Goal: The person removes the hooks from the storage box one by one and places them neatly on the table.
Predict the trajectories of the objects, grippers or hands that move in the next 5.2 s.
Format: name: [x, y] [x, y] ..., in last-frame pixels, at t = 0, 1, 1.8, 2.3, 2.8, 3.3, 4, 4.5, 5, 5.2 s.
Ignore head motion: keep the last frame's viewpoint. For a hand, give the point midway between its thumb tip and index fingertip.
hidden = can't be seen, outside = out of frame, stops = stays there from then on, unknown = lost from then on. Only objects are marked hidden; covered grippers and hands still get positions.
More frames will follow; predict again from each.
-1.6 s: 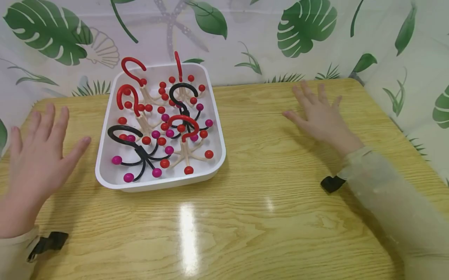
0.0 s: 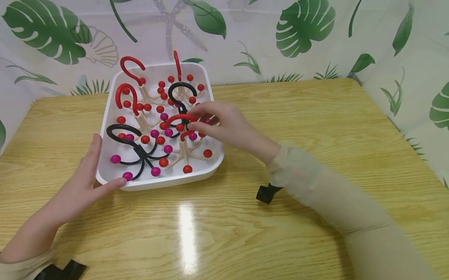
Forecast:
red and beige claw hook: [184, 144] [183, 143] [190, 126] [239, 88] [240, 81] [233, 85] stops
right hand: [199, 124] [200, 126] [213, 106] [254, 66] [253, 66] [247, 70] [241, 66] [199, 85] [195, 89] [195, 85]

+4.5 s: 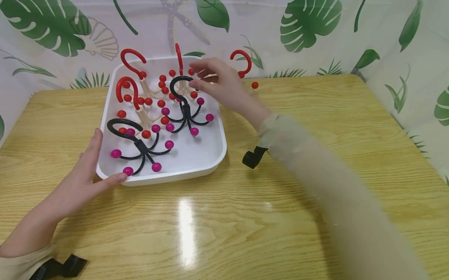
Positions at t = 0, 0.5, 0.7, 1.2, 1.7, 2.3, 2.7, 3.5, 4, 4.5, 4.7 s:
black claw hook with magenta tips: [186, 107] [186, 106] [186, 103] [188, 90] [215, 87] [257, 84] [275, 79] [282, 71] [273, 78] stops
right hand: [201, 80] [197, 84] [198, 80] [204, 64] [234, 58] [277, 55] [294, 52] [298, 50] [288, 57] stops

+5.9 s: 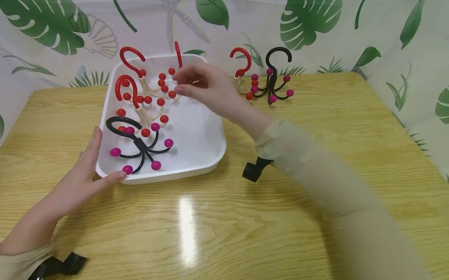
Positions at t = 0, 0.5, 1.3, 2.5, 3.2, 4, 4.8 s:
black claw hook with magenta tips: [138, 142] [138, 142] [138, 143] [156, 108] [202, 88] [239, 84] [246, 97]
right hand: [187, 89] [155, 119] [147, 125] [175, 87] [224, 68] [259, 65] [263, 80]

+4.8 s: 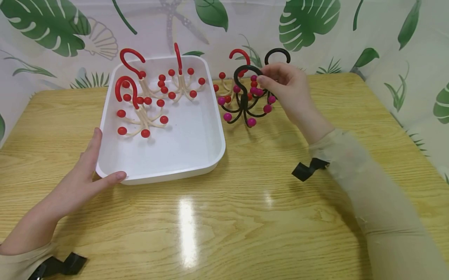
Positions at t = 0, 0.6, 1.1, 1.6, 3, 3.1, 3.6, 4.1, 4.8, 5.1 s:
right hand: [262, 81] [258, 86] [258, 89] [258, 89] [189, 69] [180, 68] [154, 76] [142, 88] [145, 89] [147, 86]

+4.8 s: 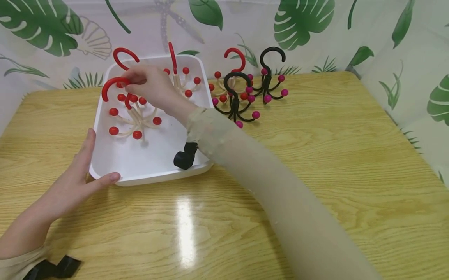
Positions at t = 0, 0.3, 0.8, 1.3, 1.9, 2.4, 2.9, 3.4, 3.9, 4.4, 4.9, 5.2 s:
red and beige claw hook: [132, 108] [133, 106] [140, 97] [150, 78] [197, 66] [239, 64] [268, 65] [290, 66] [291, 80] [285, 90] [286, 92] [284, 95]
right hand: [139, 89] [141, 86] [153, 75] [172, 53] [221, 41] [267, 37] [296, 41] [320, 44] [313, 62] [303, 74] [305, 75] [302, 79]

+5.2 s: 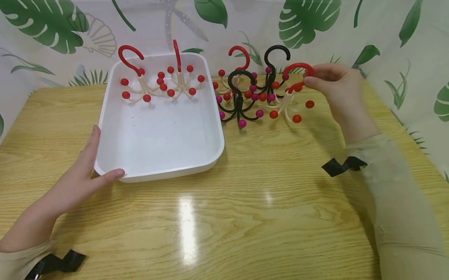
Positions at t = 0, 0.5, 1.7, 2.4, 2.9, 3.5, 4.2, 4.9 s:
right hand: [307, 78] [302, 84] [303, 83] [297, 60] [248, 54] [199, 54] [188, 62] [187, 63]

